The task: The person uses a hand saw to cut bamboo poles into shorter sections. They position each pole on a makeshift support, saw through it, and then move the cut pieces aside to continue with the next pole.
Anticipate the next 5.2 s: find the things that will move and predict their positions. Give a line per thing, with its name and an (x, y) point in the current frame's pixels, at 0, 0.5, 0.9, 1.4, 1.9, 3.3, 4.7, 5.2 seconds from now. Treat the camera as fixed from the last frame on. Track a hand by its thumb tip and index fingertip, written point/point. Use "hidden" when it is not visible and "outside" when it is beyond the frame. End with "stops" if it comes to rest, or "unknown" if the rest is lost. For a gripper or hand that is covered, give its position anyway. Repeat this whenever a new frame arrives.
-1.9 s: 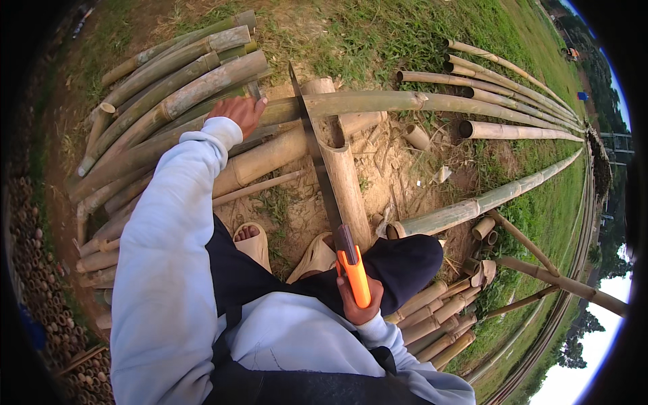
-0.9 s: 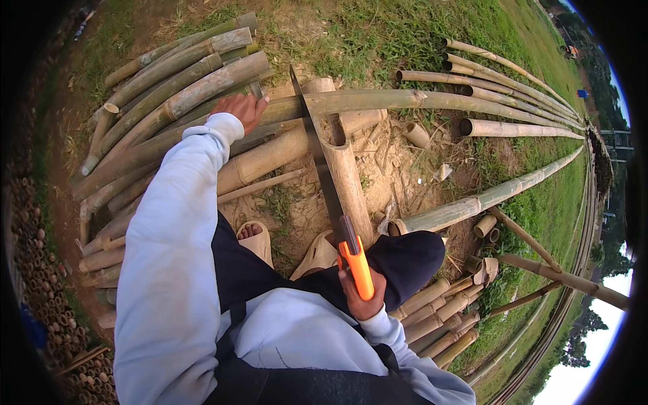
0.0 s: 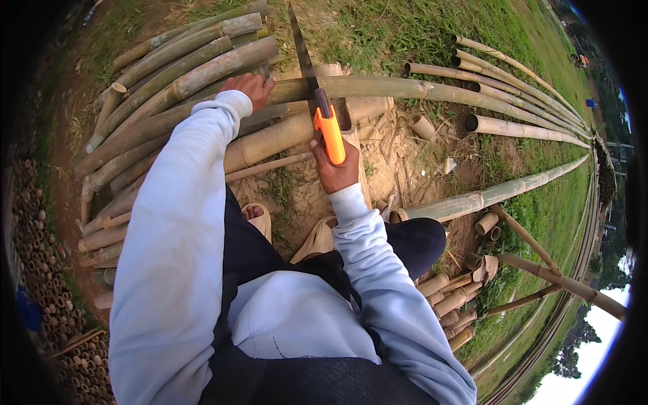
hand saw with orange handle: (318, 93) (319, 94) (332, 181) (334, 181) (335, 174) (312, 79) (328, 174) (323, 147)
long green bamboo pole: (410, 88) (410, 89) (406, 87) (407, 102) (409, 88) (417, 79) (399, 74) (401, 75)
left hand: (274, 77)/(256, 91) (274, 82)/(257, 98) (268, 85)/(251, 102) (273, 106)/(259, 118) (273, 93)/(253, 105) (267, 74)/(256, 86) stops
right hand: (313, 145)/(317, 151) (318, 147)/(323, 153) (336, 244)/(340, 230) (338, 244)/(342, 239) (342, 246)/(348, 236) (307, 127)/(315, 126) (330, 247)/(333, 235) (326, 212)/(327, 205)

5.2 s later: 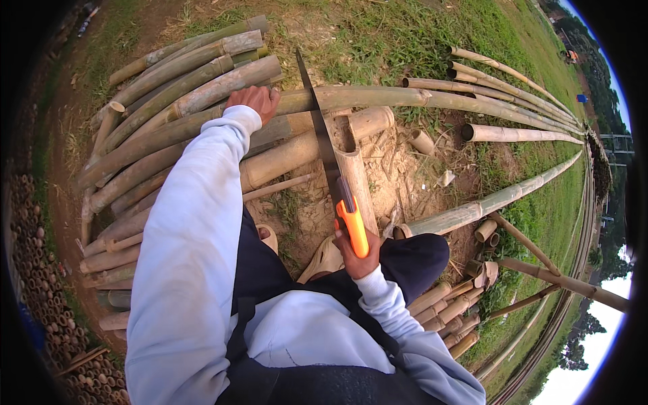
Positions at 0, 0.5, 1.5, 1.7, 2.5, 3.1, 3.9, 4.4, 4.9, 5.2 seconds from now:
hand saw with orange handle: (333, 170) (327, 142) (320, 109) (330, 174) (334, 143) (351, 150) (445, 136) (477, 164) (480, 161) (490, 175)
long green bamboo pole: (410, 97) (415, 98) (415, 99) (410, 97) (412, 100) (412, 100) (412, 100) (470, 106) (481, 116) (488, 123)
short green bamboo section: hidden hidden hidden hidden (169, 151) (127, 249) hidden hidden hidden hidden
left hand: (273, 91)/(259, 105) (273, 86)/(260, 100) (276, 90)/(264, 102) (271, 93)/(259, 105) (254, 96)/(243, 111) (158, 223)/(157, 229) (288, 167)/(283, 159) (367, 109)/(365, 76) (369, 115)/(369, 96) (295, 119)/(295, 93)
right hand: (337, 234)/(338, 227) (326, 194)/(329, 195) (321, 158)/(325, 161) (332, 229)/(335, 228) (347, 211)/(346, 212) (364, 219)/(363, 219) (431, 194)/(431, 190) (442, 190)/(449, 187) (442, 184)/(446, 186) (450, 194)/(453, 197)

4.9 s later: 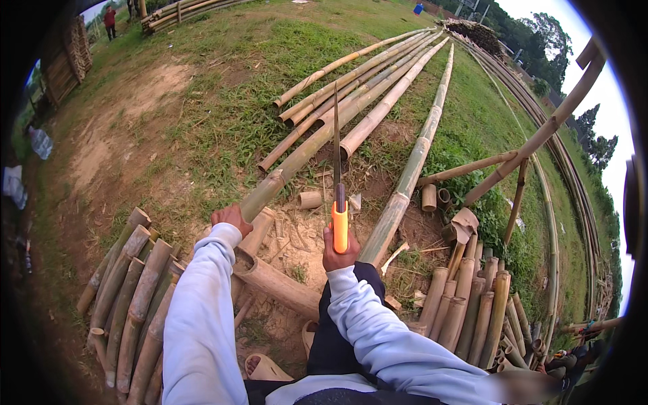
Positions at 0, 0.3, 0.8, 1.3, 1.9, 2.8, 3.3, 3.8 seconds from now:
hand saw with orange handle: (338, 180) (355, 181) (352, 184) (327, 183) (326, 184) (325, 182) (317, 185) (318, 188)
long green bamboo pole: (314, 144) (305, 155) (255, 222) (207, 291) stops
thin tan bamboo stick: (242, 314) (242, 314) (242, 314) (242, 314) (203, 353) (164, 320) (167, 315) (171, 312)
left hand: (246, 227)/(236, 213) (198, 276)/(186, 258) (145, 393)/(129, 372) (217, 371)/(210, 363) (207, 353)/(199, 346) (169, 337)/(156, 309) (173, 330)/(159, 310) (177, 323)/(164, 303)
right hand: (326, 230)/(331, 227) (338, 230)/(344, 228) (351, 229)/(351, 227) (338, 226)/(337, 229) (336, 224)/(337, 226) (338, 223)/(339, 226) (333, 224)/(335, 231) (332, 231)/(332, 230)

